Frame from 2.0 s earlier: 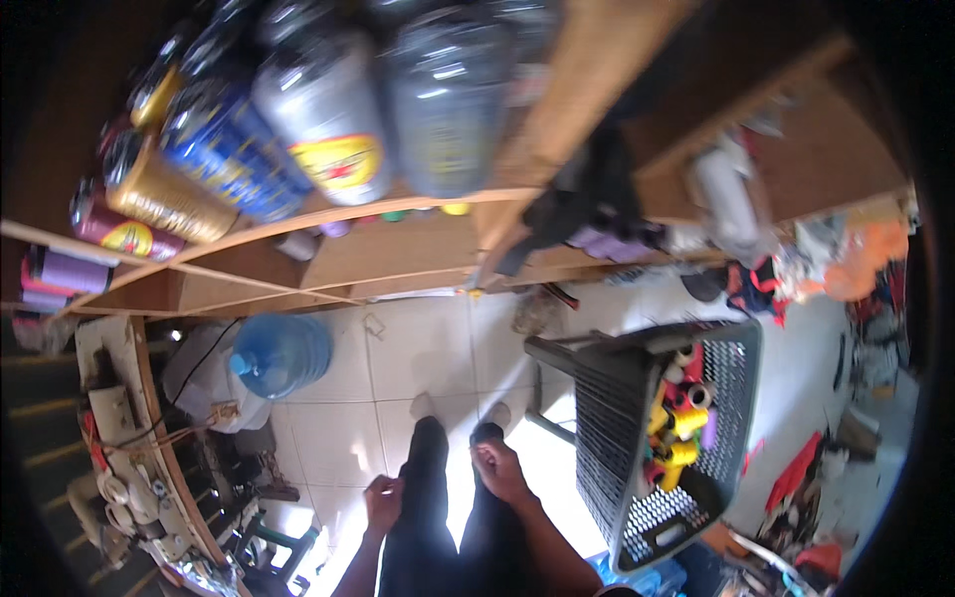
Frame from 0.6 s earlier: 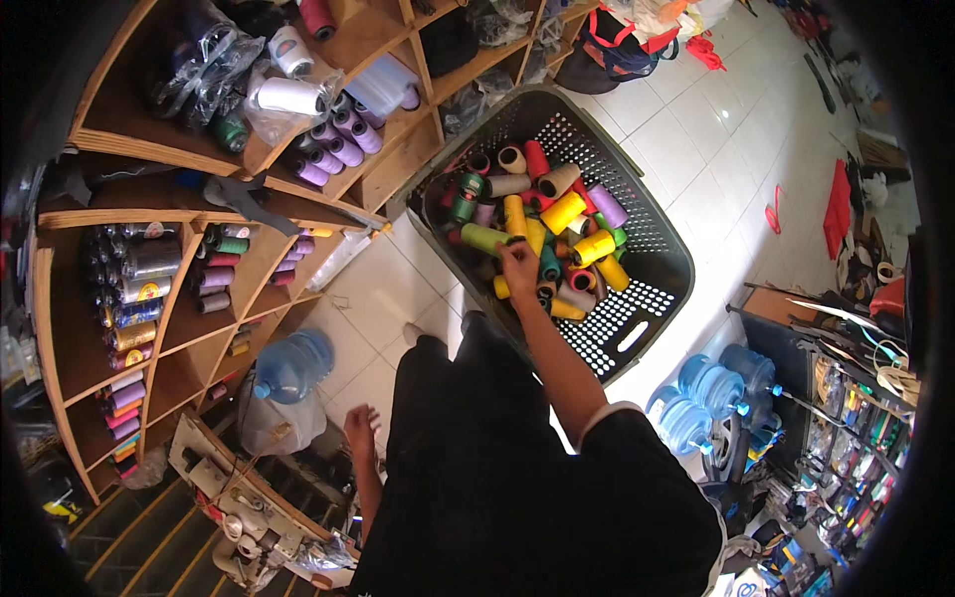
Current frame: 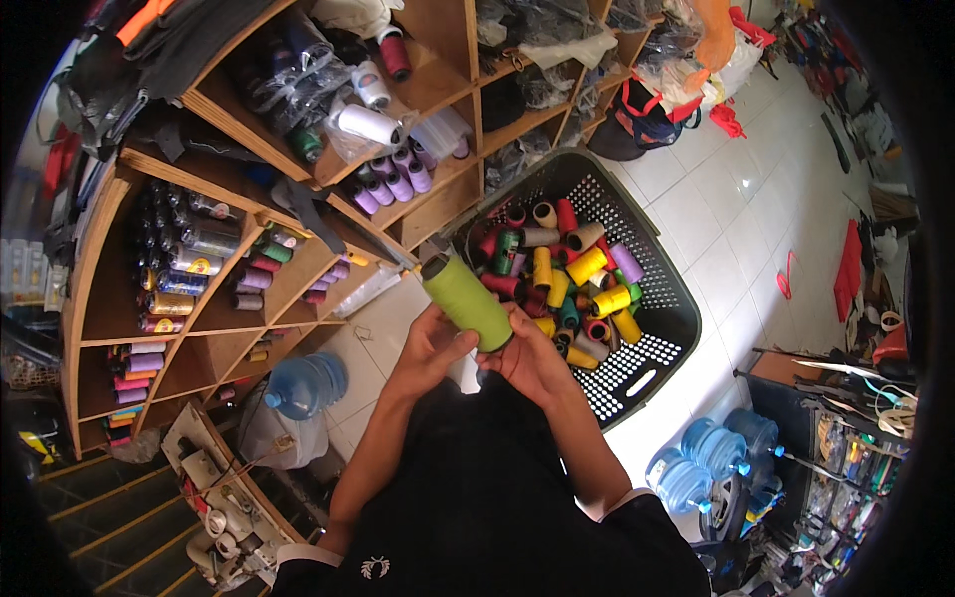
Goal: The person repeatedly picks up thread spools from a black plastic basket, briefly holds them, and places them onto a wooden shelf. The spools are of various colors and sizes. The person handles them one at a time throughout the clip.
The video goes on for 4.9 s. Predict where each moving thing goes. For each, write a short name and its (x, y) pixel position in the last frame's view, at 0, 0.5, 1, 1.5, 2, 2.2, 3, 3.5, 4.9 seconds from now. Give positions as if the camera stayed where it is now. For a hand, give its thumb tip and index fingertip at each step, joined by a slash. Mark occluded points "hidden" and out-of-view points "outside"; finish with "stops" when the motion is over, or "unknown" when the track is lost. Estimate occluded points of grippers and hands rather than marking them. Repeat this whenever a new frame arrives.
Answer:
lime green thread spool: (467, 303) (437, 324) (415, 313) (417, 326) (425, 329) (426, 331) (425, 331) (424, 333) (372, 327)
left hand: (474, 336)/(468, 294) (453, 357)/(438, 306) (437, 339)/(417, 300) (407, 352)/(425, 300) (406, 344)/(432, 297) (390, 331)/(435, 307) (454, 350)/(411, 305) (456, 353)/(408, 309) (351, 341)/(374, 312)
right hand: (514, 315)/(496, 314) (460, 302)/(459, 269) (485, 297)/(488, 296) (471, 302)/(476, 303) (453, 314)/(457, 317) (453, 321)/(456, 298) (450, 335)/(457, 300) (473, 314)/(483, 310) (564, 249)/(561, 249)

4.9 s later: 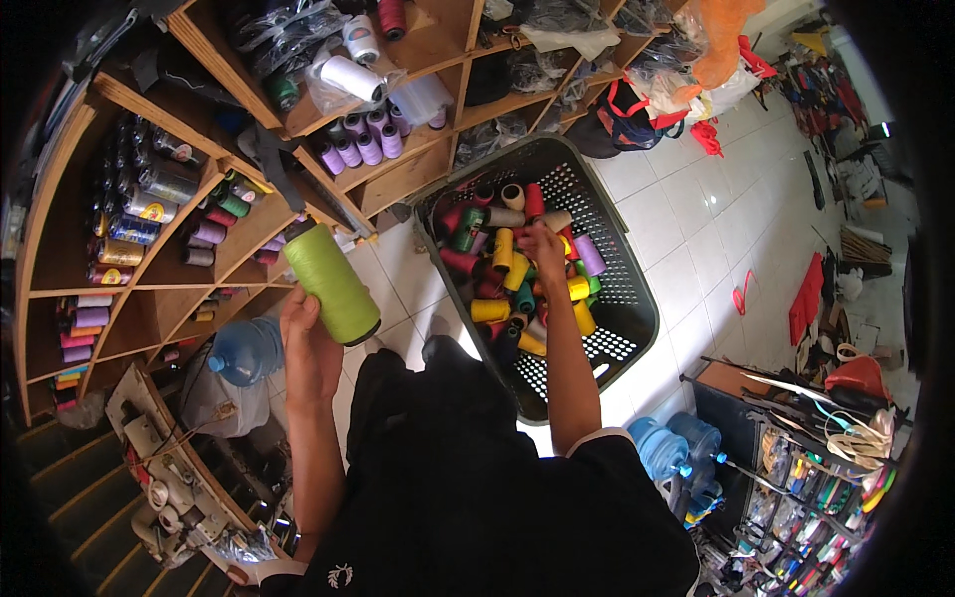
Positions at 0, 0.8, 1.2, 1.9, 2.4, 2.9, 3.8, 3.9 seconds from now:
lime green thread spool: (331, 282) (303, 295) (227, 344) (216, 323) (217, 271) (201, 273) stops
left hand: (306, 297)/(334, 268) (296, 313)/(320, 274) (237, 351)/(271, 297) (249, 332)/(233, 319) (235, 280)/(221, 275) (217, 279)/(211, 282) (273, 314)/(258, 294) (290, 328)/(278, 302)
right hand: (534, 232)/(530, 232) (415, 266)/(411, 252) (281, 342)/(273, 310) (262, 338)/(246, 307) (255, 281)/(237, 259) (231, 278)/(217, 260) (263, 303)/(266, 289) (274, 312)/(278, 296)

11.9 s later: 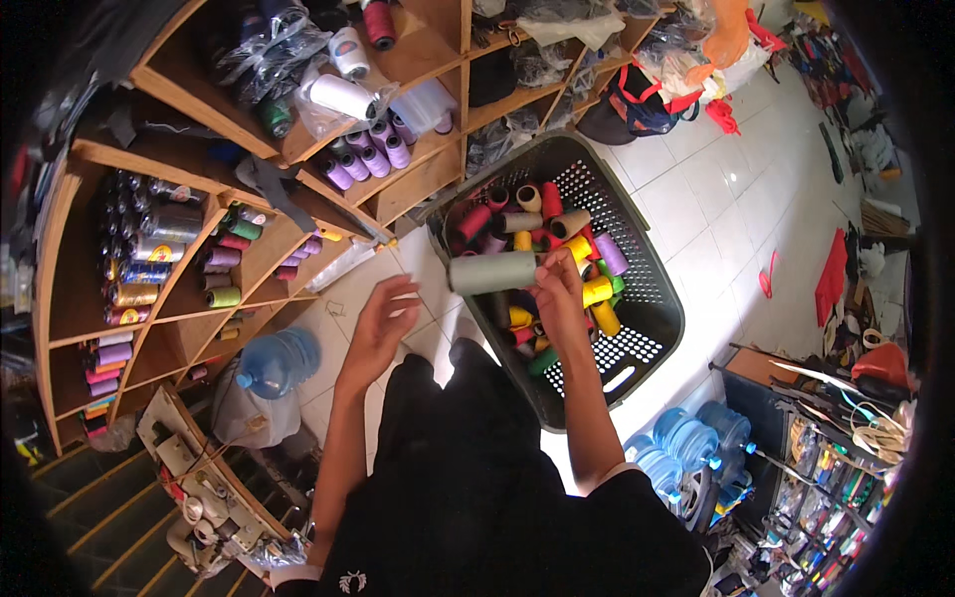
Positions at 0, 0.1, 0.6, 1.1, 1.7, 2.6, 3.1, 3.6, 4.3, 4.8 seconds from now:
pale grey-green thread spool: (492, 273) (486, 278) (405, 288) (315, 319) (326, 318) (343, 317) (332, 317) (273, 359) (215, 394) (236, 370)
left hand: (405, 318)/(403, 302) (428, 308)/(426, 286) (420, 340)/(373, 316) (356, 357)/(310, 354) (348, 368)/(300, 350) (364, 362)/(315, 354) (358, 361)/(318, 351) (357, 367)/(288, 342) (278, 395)/(227, 384) (281, 377)/(239, 361)
right hand: (541, 270)/(547, 266) (536, 275)/(545, 267) (439, 313)/(448, 276) (357, 356)/(341, 348) (499, 274)/(488, 245) (469, 257)/(472, 261) (522, 269)/(519, 260) (311, 396)/(301, 354) (258, 390)/(259, 381) (276, 359)/(279, 351)

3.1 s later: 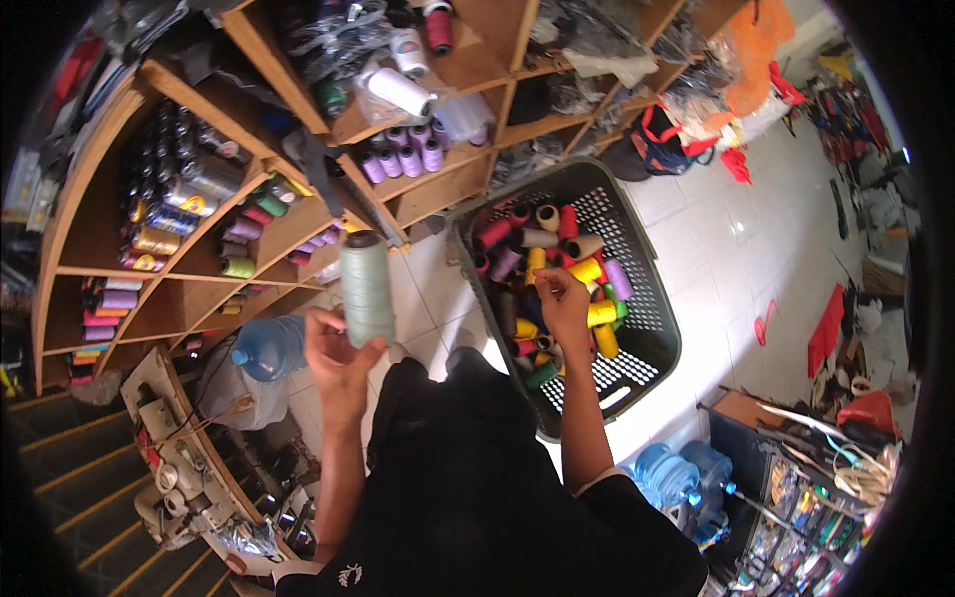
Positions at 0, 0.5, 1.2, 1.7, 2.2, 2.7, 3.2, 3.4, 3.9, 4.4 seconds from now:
pale grey-green thread spool: (367, 290) (309, 315) (231, 346) (252, 332) (281, 275) (250, 250) (244, 250) stops
left hand: (382, 339)/(344, 323) (383, 342)/(317, 309) (294, 362)/(241, 343) (294, 348)/(254, 326) (299, 294)/(282, 282) (276, 277)/(251, 260) (275, 279)/(253, 260) (280, 279)/(260, 255) (280, 271)/(258, 257) (326, 344)/(323, 335)
right hand: (539, 281)/(537, 272) (337, 360)/(338, 315) (278, 350)/(281, 341) (294, 329)/(297, 322) (301, 291)/(305, 274) (267, 258)/(264, 243) (272, 256)/(261, 242) (282, 257)/(264, 251) (277, 257)/(261, 251) (340, 300)/(335, 293)

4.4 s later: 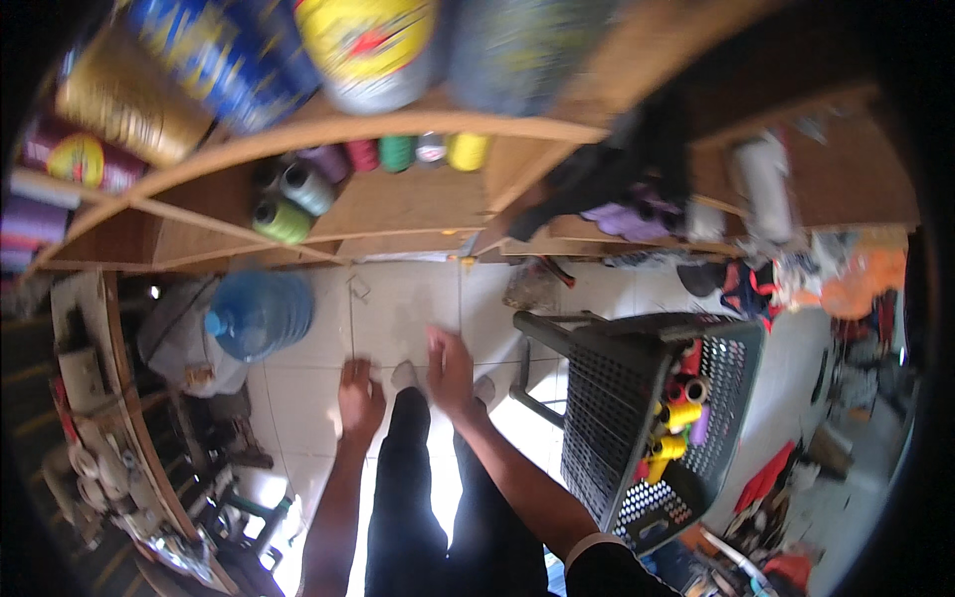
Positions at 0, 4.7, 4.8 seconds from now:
left hand: (370, 382)/(371, 368) (429, 471)/(423, 468) (482, 462)/(475, 457)
right hand: (434, 345)/(432, 332) (658, 458)/(658, 461) (670, 469)/(663, 468)

